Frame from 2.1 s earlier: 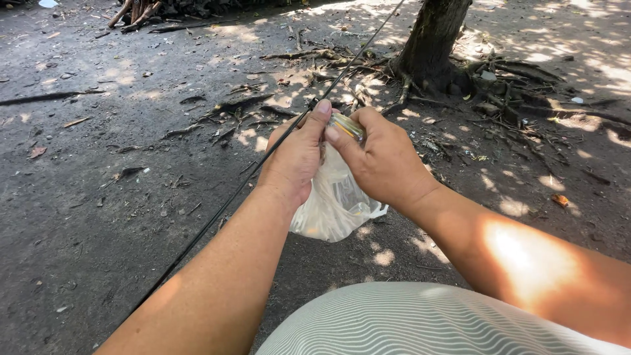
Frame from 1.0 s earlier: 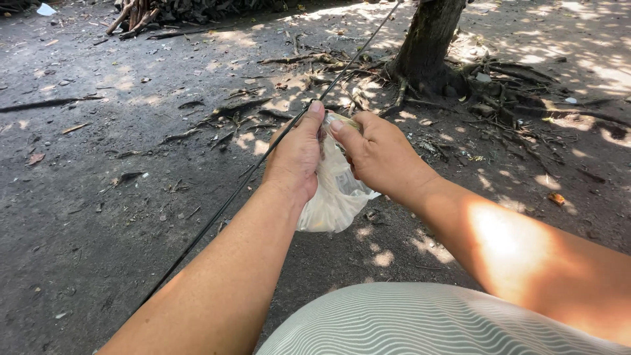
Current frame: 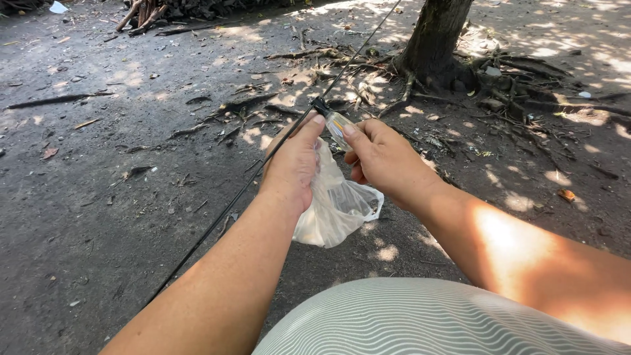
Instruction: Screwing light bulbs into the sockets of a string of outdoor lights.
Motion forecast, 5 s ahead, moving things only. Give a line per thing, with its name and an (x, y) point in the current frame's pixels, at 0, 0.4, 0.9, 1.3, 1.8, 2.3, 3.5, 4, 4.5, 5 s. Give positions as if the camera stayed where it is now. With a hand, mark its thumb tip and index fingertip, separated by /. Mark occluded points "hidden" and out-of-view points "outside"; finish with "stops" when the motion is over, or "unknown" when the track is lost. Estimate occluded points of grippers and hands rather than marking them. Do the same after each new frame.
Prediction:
translucent white plastic bag: (333, 204) (334, 196) (333, 214) (364, 239) (401, 224) (440, 218) (353, 255) (310, 275) (266, 300) (113, 315)
clear filament light bulb: (341, 129) (341, 133) (350, 133) (327, 97) stops
clear filament light bulb: hidden hidden hidden hidden hidden hidden (358, 191) (300, 215) (267, 214) (246, 197)
black string light cable with sockets: (314, 106) (315, 107) (322, 107) (272, 119) (272, 119) (272, 119) (272, 119) (272, 119) (272, 119) (198, 202)
left hand: (321, 120)/(321, 114) (318, 110)/(319, 117) (316, 150)/(327, 159) (360, 150)/(367, 160) (406, 157)/(409, 169) (435, 144)/(444, 159) (338, 164)/(341, 176) (263, 196)/(282, 199) (209, 257)/(168, 263) (206, 212)/(184, 181)
right hand: (346, 128)/(345, 142) (338, 138)/(349, 151) (351, 135)/(357, 144) (368, 193)/(359, 199) (389, 269)/(385, 259) (421, 263)/(423, 251) (361, 183)/(351, 199) (302, 210)/(286, 219) (277, 202)/(269, 220) (256, 188)/(245, 198)

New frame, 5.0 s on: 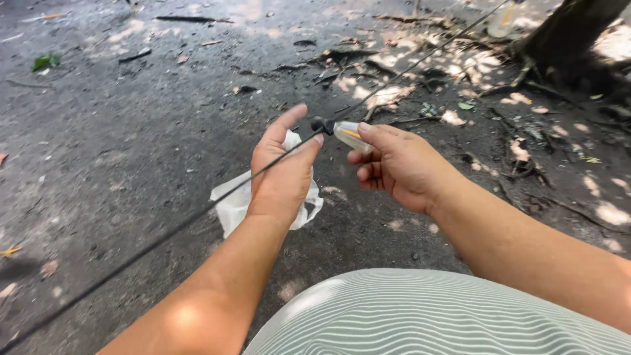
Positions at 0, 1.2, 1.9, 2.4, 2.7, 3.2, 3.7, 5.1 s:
translucent white plastic bag: (242, 197) (344, 201) (331, 204) (339, 214) (328, 209) (341, 215) (332, 214) (344, 220)
clear filament light bulb: (353, 135) (362, 125) (358, 134) (353, 142) (349, 146) (351, 146) (356, 146) (358, 143)
black string light cable with sockets: (319, 126) (326, 101) (323, 110) (317, 115) (315, 115) (316, 118) (322, 116) (328, 113)
left hand: (321, 138)/(307, 110) (321, 101)/(336, 113) (328, 109)/(333, 124) (327, 117)/(331, 129) (325, 120)/(330, 128) (326, 120)/(330, 131) (331, 121)/(337, 128) (331, 113)/(342, 129)
right hand: (365, 128)/(351, 136) (353, 148)/(376, 119) (348, 156)/(368, 138) (381, 130)/(367, 174) (380, 129)/(366, 156) (376, 126)/(356, 160) (347, 153)/(362, 149) (341, 164)/(372, 143)

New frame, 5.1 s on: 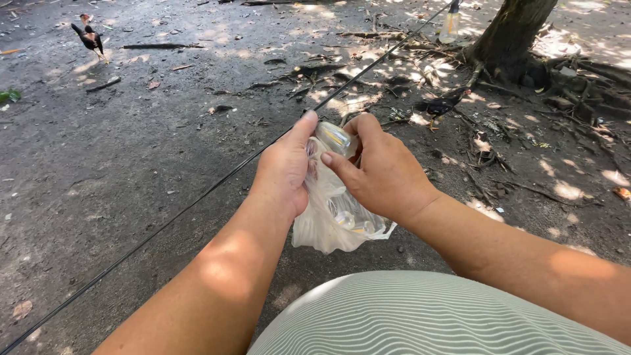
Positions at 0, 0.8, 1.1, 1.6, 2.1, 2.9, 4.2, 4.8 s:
translucent white plastic bag: (330, 212) (327, 208) (332, 210) (322, 207) (335, 219) (411, 211) (475, 151) (454, 89)
clear filament light bulb: (336, 139) (335, 134) (339, 130) (334, 138) (331, 165) (331, 165) hidden hidden
black string light cable with sockets: (307, 115) (305, 109) (311, 111) (303, 113) (308, 138) stops
left hand: (309, 115)/(321, 129) (315, 105)/(325, 116) (317, 104)/(330, 116) (312, 103)/(324, 120) (293, 133)/(322, 154) (420, 161)/(427, 176) (449, 96)/(458, 107) (419, 16)/(436, 36)
right hand: (324, 158)/(348, 138) (316, 153)/(343, 137) (325, 133)/(339, 150) (332, 118)/(330, 150) (369, 145)/(350, 175) (405, 243)/(409, 213) (490, 179)/(498, 172) (472, 104)/(464, 99)

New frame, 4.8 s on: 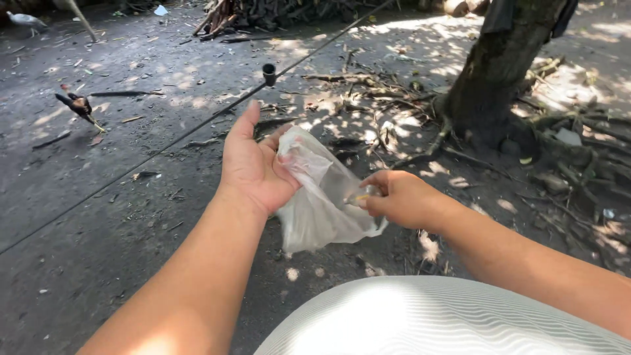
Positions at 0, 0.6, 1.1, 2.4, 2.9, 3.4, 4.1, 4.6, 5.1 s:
translucent white plastic bag: (320, 195) (348, 173) (331, 190) (344, 204) (334, 205) (339, 209) (338, 208) (335, 234) (335, 207)
clear filament light bulb: (363, 196) (347, 100) (355, 103) (348, 130) (342, 130) (340, 135) (339, 140) (327, 164) (346, 138)
black string light cable with sockets: (268, 80) (294, 89) (316, 96) (318, 105) (312, 108) (309, 109) (312, 111) stops
left hand: (254, 102)/(296, 122) (284, 84)/(310, 94) (303, 94)/(322, 104) (319, 103)/(335, 117) (314, 110)/(332, 117) (310, 111)/(330, 119) (314, 114)/(329, 123) (317, 112)/(335, 119) (318, 112)/(331, 120)
right hand: (362, 205)/(365, 189) (356, 99)/(354, 98) (350, 124)/(366, 92) (348, 140)/(357, 144) (336, 152)/(357, 125) (331, 152)/(358, 144) (349, 129)/(347, 169) (327, 144)/(329, 160) (332, 154)/(341, 153)

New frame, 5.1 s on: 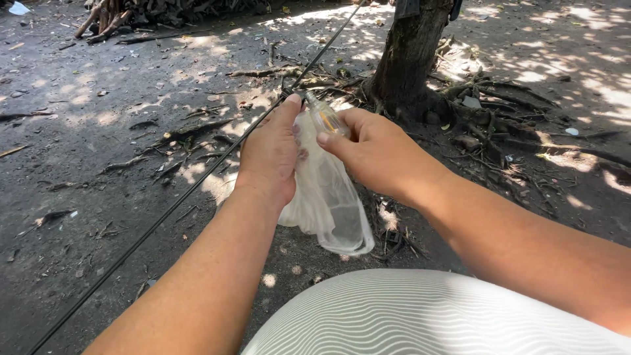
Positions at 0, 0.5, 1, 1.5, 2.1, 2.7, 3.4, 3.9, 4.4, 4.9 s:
translucent white plastic bag: (323, 192) (325, 192) (325, 200) (323, 195) (329, 209) (331, 211) (336, 208) (330, 199) (330, 204) (326, 206)
black string light cable with sockets: (288, 94) (285, 91) (285, 96) (288, 98) (295, 106) (296, 105) (295, 99) stops
left hand: (294, 98)/(305, 106) (287, 93)/(302, 102) (289, 101)/(304, 106) (293, 104)/(304, 110) (303, 112)/(310, 120) (304, 111)/(315, 119) (303, 105)/(314, 115) stops
right hand: (320, 138)/(323, 137) (324, 133)/(336, 112) (323, 135)/(332, 109) (345, 100)/(333, 142) (339, 112)/(325, 131) (353, 106)/(344, 157) (338, 107)/(339, 122) (322, 125)/(354, 113) (350, 107)/(336, 151) (320, 139)/(345, 119)

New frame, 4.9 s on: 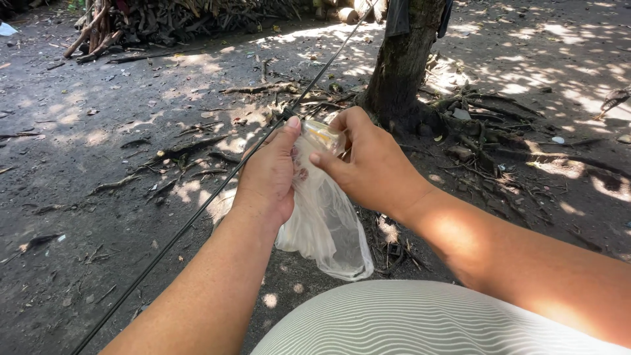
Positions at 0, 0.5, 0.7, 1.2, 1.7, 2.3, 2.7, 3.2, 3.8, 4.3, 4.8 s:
translucent white plastic bag: (320, 219) (321, 216) (322, 211) (320, 208) (313, 208) (318, 208) (323, 210) (315, 211) (328, 246) (379, 232) (397, 215)
clear filament light bulb: (322, 136) (319, 130) (317, 130) (310, 124) (306, 129) (308, 121) (307, 123) (306, 126) (228, 169) stops
black string light cable with sockets: (287, 113) (282, 106) (281, 103) (272, 94) (275, 98) (269, 93) (271, 102) (272, 103) (190, 140) stops
left hand: (294, 121)/(304, 128) (291, 107)/(305, 117) (296, 105)/(307, 113) (287, 94)/(296, 109) (290, 101)/(297, 113) (287, 92)/(299, 112) (277, 103)/(292, 109) (273, 103)/(291, 109) (327, 142)/(332, 152) (381, 175)/(387, 179) (367, 175)/(377, 183)
right hand: (313, 154)/(337, 134) (314, 151)/(338, 120) (313, 138)/(329, 135) (306, 149)/(332, 122) (303, 141)/(318, 152) (296, 140)/(329, 137) (299, 134)/(329, 143) (297, 129)/(308, 157) (342, 195)/(334, 191) (362, 203)/(351, 195) (405, 253)/(404, 206)

